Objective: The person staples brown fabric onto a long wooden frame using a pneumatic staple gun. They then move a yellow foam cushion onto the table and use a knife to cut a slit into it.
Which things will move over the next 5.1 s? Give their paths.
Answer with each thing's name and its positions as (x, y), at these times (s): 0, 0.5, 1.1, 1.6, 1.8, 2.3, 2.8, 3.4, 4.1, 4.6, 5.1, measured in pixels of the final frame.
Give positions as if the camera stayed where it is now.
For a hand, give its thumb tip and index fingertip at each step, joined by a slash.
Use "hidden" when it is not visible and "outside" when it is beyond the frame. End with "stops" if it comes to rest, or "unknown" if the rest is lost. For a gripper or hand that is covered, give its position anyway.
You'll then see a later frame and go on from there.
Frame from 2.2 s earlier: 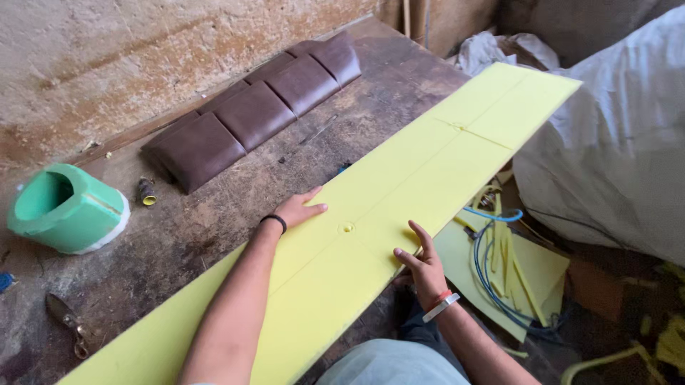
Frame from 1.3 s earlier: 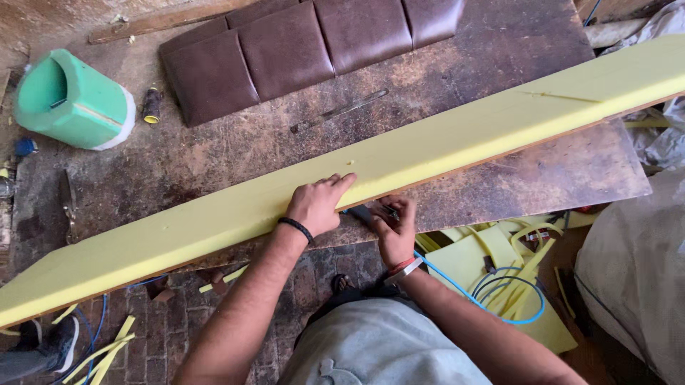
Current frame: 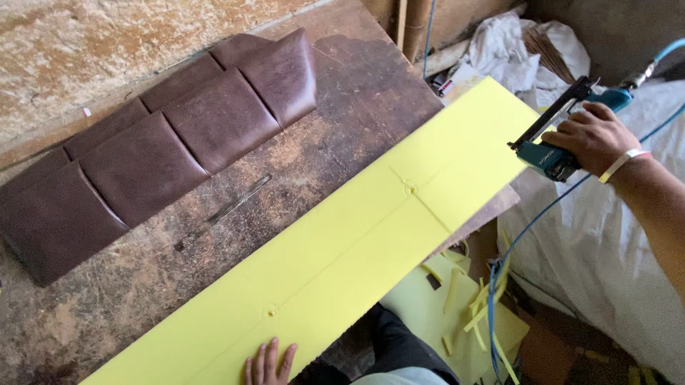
long yellow foam-covered board: (332, 257) (300, 291) (252, 311) (255, 328) (260, 330) (315, 275) (365, 239) (415, 202) (415, 191) (412, 195) (412, 196)
blue pneumatic staple gun: (565, 130) (363, 108) (300, 171) stops
long metal saw blade knife: (225, 212) (225, 212) (225, 212) (241, 199) (232, 204) (410, 241) (504, 279) (523, 214) (511, 183) (506, 182) (466, 223)
left hand: (286, 348)/(292, 327) (272, 379)/(271, 352) (254, 351)/(253, 337) (236, 325)/(233, 306) (238, 332)/(241, 319) (337, 346)/(340, 307) (327, 344)/(351, 317) (499, 206)/(504, 179) (487, 193)/(495, 172) (489, 192)/(496, 170) (503, 185)/(508, 162)
right hand: (570, 148)/(544, 137) (374, 117)/(349, 112) (250, 189)/(238, 189) (197, 239)/(207, 225) (211, 246)/(219, 234) (373, 285)/(374, 276) (467, 315)/(461, 309) (505, 241)/(495, 238) (488, 214)/(478, 213) (476, 221)/(467, 222) (457, 246)/(449, 247)

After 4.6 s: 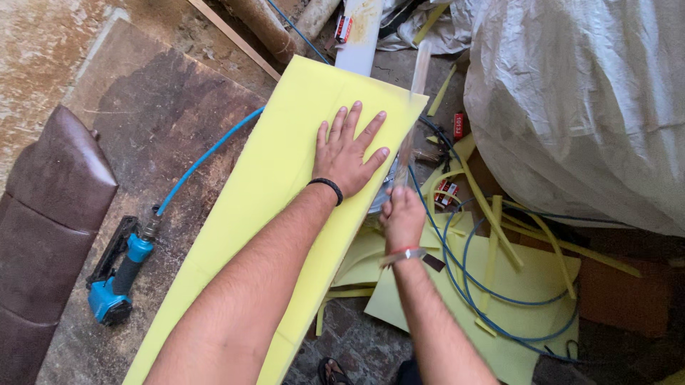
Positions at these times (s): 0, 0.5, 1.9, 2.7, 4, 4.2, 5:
long yellow foam-covered board: (273, 219) (266, 226) (241, 314) (208, 364) outside outside outside
long metal saw blade knife: (412, 120) (378, 210) (343, 268) (321, 311) (276, 376) outside outside
left hand: (385, 152)/(381, 115) (389, 137)/(383, 98) (313, 299)/(312, 259) (289, 338)/(288, 291) outside outside outside
right hand: (396, 197)/(385, 204) (374, 251)/(364, 256) (334, 337)/(325, 344) outside outside outside outside

